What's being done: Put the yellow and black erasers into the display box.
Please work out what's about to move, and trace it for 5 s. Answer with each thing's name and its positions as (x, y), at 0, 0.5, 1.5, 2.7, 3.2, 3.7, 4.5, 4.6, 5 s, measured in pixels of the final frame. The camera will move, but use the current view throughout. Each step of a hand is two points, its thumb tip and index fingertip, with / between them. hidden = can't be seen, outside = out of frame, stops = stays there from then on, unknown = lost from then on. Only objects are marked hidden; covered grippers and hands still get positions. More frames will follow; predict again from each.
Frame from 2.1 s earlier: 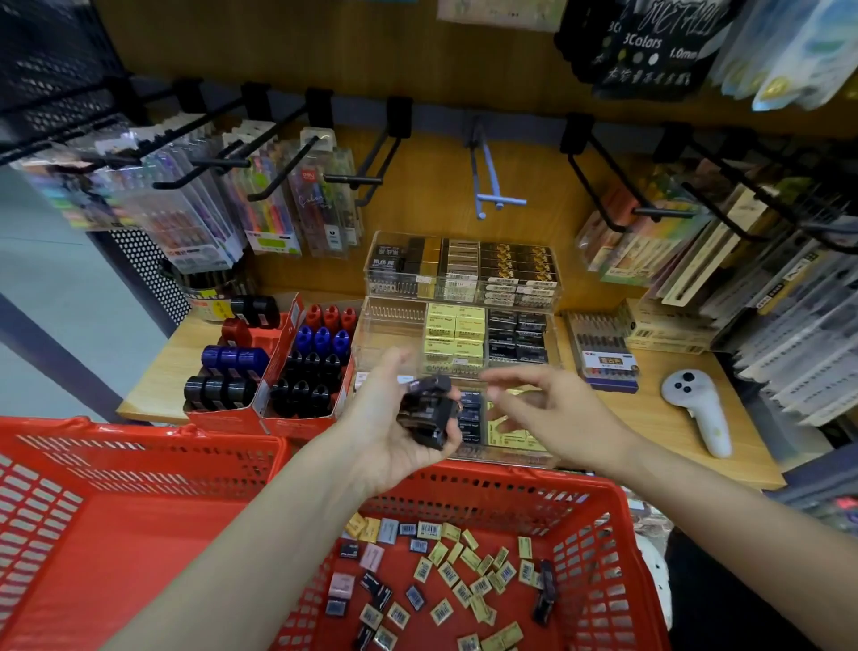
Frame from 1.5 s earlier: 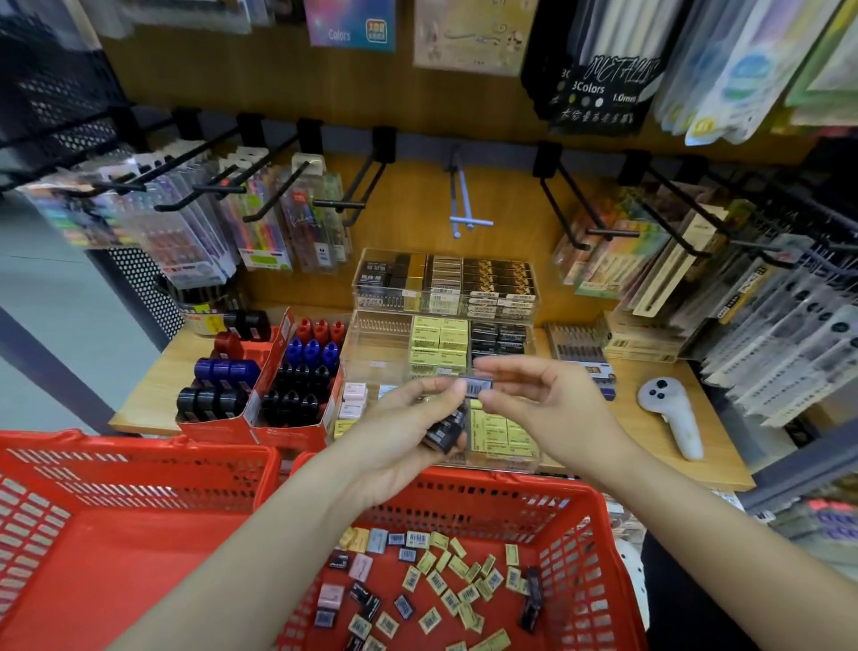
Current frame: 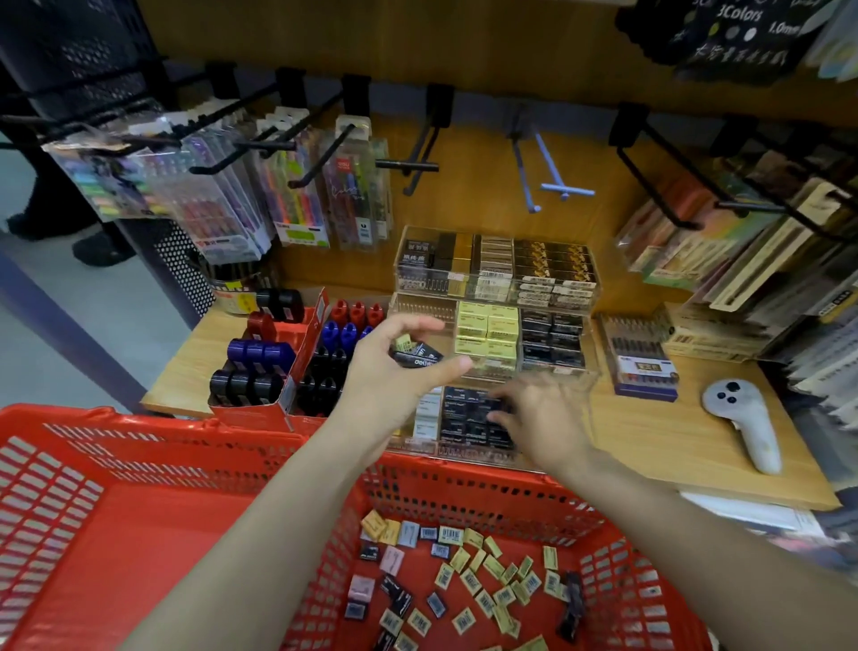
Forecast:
black eraser with white lettering: (421, 354) (440, 355) (548, 372) (554, 338) hidden hidden hidden hidden hidden
black eraser with white lettering: hidden hidden (473, 393) (469, 382) (524, 401) (576, 354) (579, 340) (578, 342) (587, 325)
yellow eraser with barcode: (402, 344) (421, 340) (480, 378) (469, 366) (521, 381) (519, 384) (501, 365) stops
left hand: (471, 357)/(448, 324) (491, 367)/(463, 314) (529, 382)/(531, 361) (501, 404)/(509, 339) (556, 417)/(555, 367) (530, 400)/(535, 353) (505, 365)/(493, 344) stops
right hand: (485, 409)/(486, 385) (482, 378)/(477, 377) (557, 393)/(552, 356) (545, 342)/(553, 328) (553, 401)/(541, 378) (581, 372)/(582, 337) (567, 346)/(577, 328) (562, 346)/(576, 330) (581, 330)/(580, 298)

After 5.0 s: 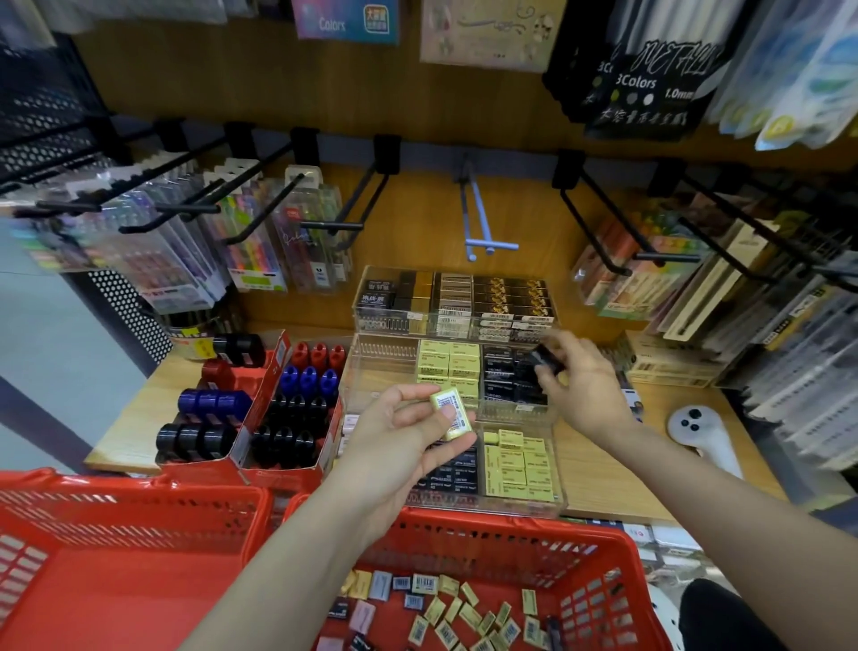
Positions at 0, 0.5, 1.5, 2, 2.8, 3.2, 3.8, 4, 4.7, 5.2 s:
black eraser with white lettering: (546, 360) (550, 377) (529, 393) (529, 393) (529, 393) (529, 393) hidden hidden hidden hidden
yellow eraser with barcode: (450, 413) (454, 417) (449, 424) (460, 380) (477, 387) (429, 379) stops
left hand: (454, 413)/(445, 390) (457, 418)/(447, 393) (450, 422)/(442, 401) (459, 390)/(456, 369) (482, 404)/(484, 363) (437, 388)/(436, 366) (437, 381)/(433, 368) (436, 382)/(431, 370) (431, 397)/(424, 364) outside
right hand: (540, 365)/(537, 333) (525, 385)/(551, 362) (539, 396)/(541, 390) (534, 395)/(534, 383) (479, 404)/(488, 373) (550, 389)/(540, 383) (514, 401)/(506, 386) (489, 396)/(479, 381) (469, 409)/(456, 385) outside/(504, 633)

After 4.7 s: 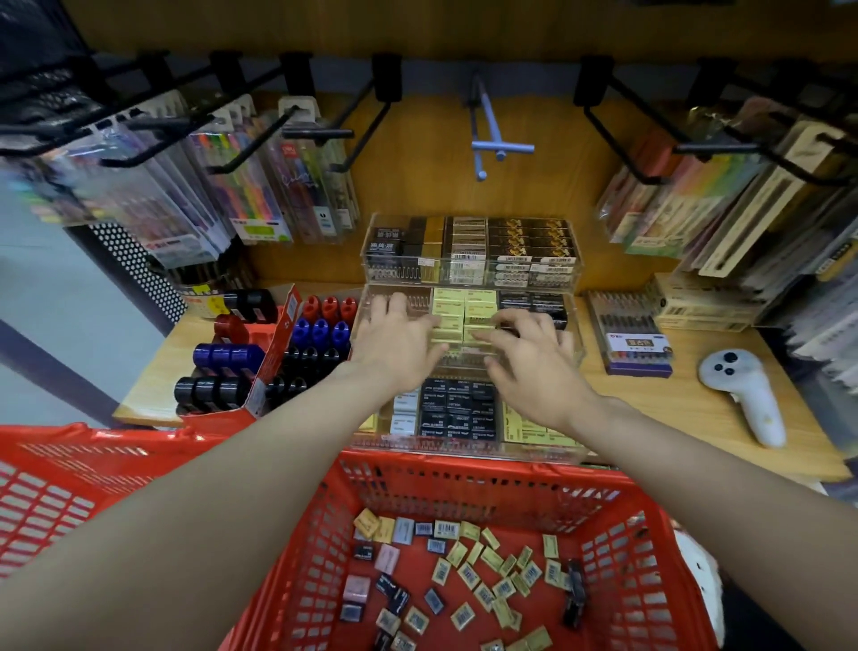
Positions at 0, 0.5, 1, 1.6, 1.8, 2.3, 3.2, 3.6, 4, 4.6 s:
small yellow eraser: hidden hidden hidden hidden hidden hidden (444, 613) (417, 604) (431, 639) (430, 517)
small black eraser: hidden hidden hidden hidden hidden hidden (434, 635) (415, 644) outside (416, 573)
black eraser with barcode: hidden outside outside outside outside outside hidden hidden hidden (531, 555)
left hand: (444, 344)/(437, 312) (444, 593)/(452, 597) (450, 640)/(456, 634) outside outside outside (447, 603)/(451, 599) (441, 625)/(437, 598) (448, 606)/(441, 612) (471, 508)/(476, 502)
right hand: (485, 355)/(471, 332) (537, 598)/(524, 574) outside/(500, 640) outside outside outside (570, 627)/(551, 549) (574, 623)/(522, 575) (532, 614)/(536, 604) (508, 508)/(498, 519)

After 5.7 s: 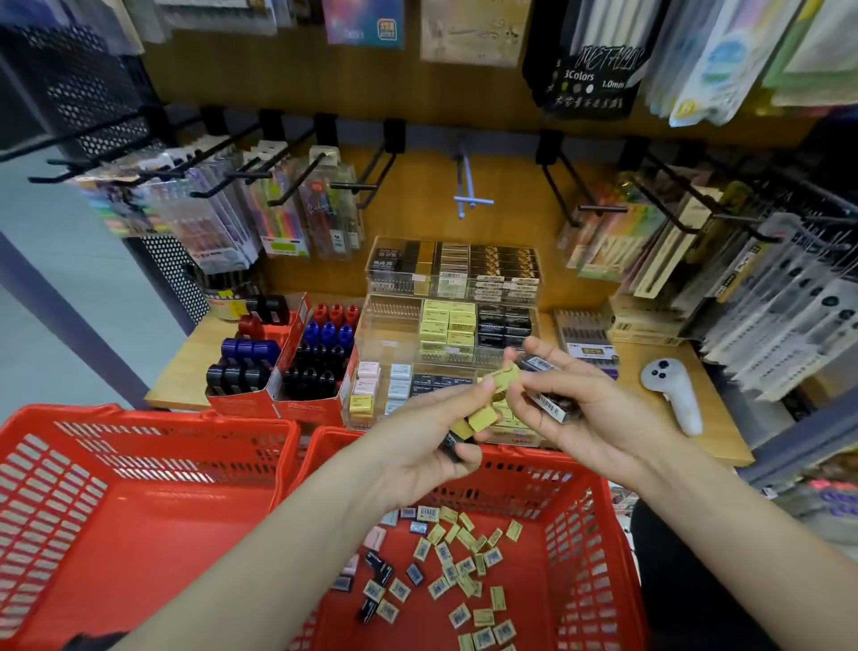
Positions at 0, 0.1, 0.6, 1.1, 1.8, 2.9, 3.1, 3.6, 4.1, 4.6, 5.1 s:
small yellow eraser: (503, 380) (501, 381) (511, 372) (521, 391) hidden hidden hidden hidden hidden hidden hidden
small yellow eraser: (483, 417) (477, 415) (477, 402) (455, 389) (462, 400) (522, 401) (508, 398) hidden hidden hidden hidden
small yellow eraser: (461, 428) (456, 424) (449, 383) (430, 408) (435, 415) (449, 399) (458, 401) (468, 390) (477, 397) (530, 394) (523, 395)
small black eraser: (452, 447) (446, 442) (448, 426) (423, 424) (427, 431) (441, 410) (448, 415) (449, 415) (452, 420) (453, 417) (462, 402)
black eraser with barcode: (538, 366) (546, 374) (569, 389) hidden hidden hidden hidden (529, 391) (522, 400) (550, 398) (537, 400)
left hand: (499, 384)/(511, 393) (496, 384)/(503, 392) (493, 369)/(494, 373) (453, 379)/(446, 379) (460, 387)/(454, 386) (457, 383)/(462, 381) (456, 393)/(468, 377) (471, 383)/(469, 369) (476, 386)/(477, 389) (467, 385)/(469, 394) (465, 402)/(466, 380)
right hand: (518, 380)/(511, 344) (521, 378)/(509, 357) (517, 386)/(517, 363) (523, 396)/(531, 381) (521, 396)/(529, 383) (518, 406)/(528, 387) (506, 400)/(516, 384) (489, 381)/(494, 381) (483, 390)/(485, 397) (508, 397)/(513, 374) (523, 400)/(534, 381)

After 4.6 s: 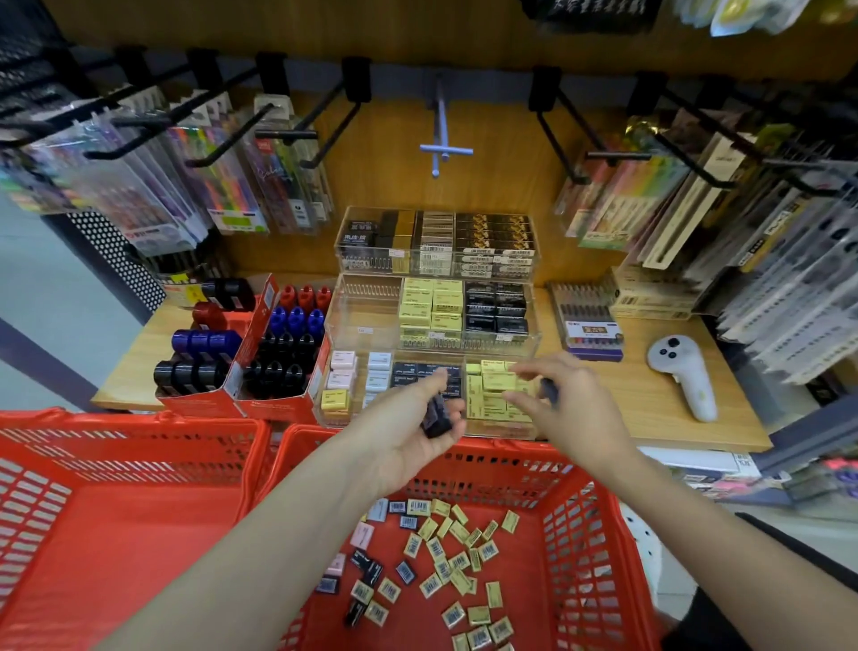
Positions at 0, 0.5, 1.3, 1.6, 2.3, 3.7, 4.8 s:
small black eraser: (436, 417) (447, 399) (459, 378) (451, 389) (464, 379) hidden hidden
black eraser with barcode: (548, 391) (534, 395) (506, 404) (502, 406) hidden (472, 376) (538, 302)
black eraser with gold pattern: hidden hidden hidden hidden hidden (513, 396) (574, 308)
left hand: (451, 380)/(455, 389) (450, 399)/(451, 373) (450, 395)/(449, 354) (447, 397)/(442, 370) (379, 449)/(393, 384) (483, 390)/(471, 356) (456, 365)/(442, 315)
right hand: (500, 391)/(505, 364) (518, 390)/(530, 367) (453, 394)/(450, 386) (442, 411)/(444, 356) (453, 385)/(467, 361) (466, 370)/(448, 355) (539, 308)/(547, 287)

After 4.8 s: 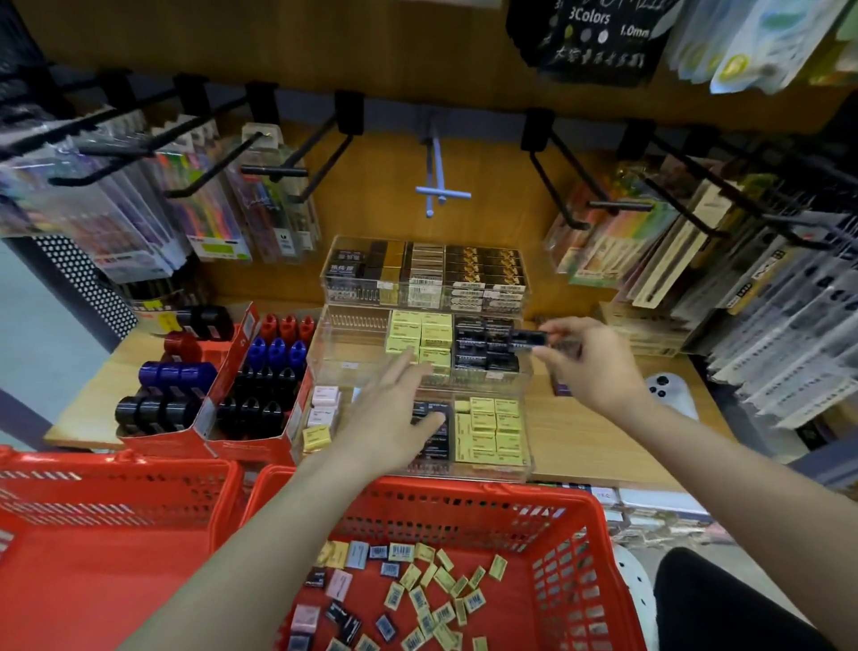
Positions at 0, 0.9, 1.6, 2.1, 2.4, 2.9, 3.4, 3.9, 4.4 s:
black eraser with barcode: (530, 340) (495, 340) hidden hidden hidden hidden hidden hidden hidden
black eraser with gold pattern: (567, 348) (507, 406) (452, 388) (463, 380) (470, 320) (484, 255) (445, 334) (446, 319) (485, 252)
left hand: (446, 406)/(431, 352) (482, 394)/(479, 390) (436, 402)/(458, 366) (444, 387)/(451, 366) (439, 326)/(439, 311) (414, 391)/(402, 341) (452, 333)/(450, 313) (430, 304)/(419, 304) (419, 389)/(434, 341)
right hand: (531, 346)/(539, 325) (503, 407)/(486, 342) (478, 395)/(484, 389) (484, 402)/(481, 360) (489, 331)/(487, 301) (486, 255)/(492, 242) (447, 346)/(435, 306) (445, 336)/(447, 306) (479, 254)/(490, 249)

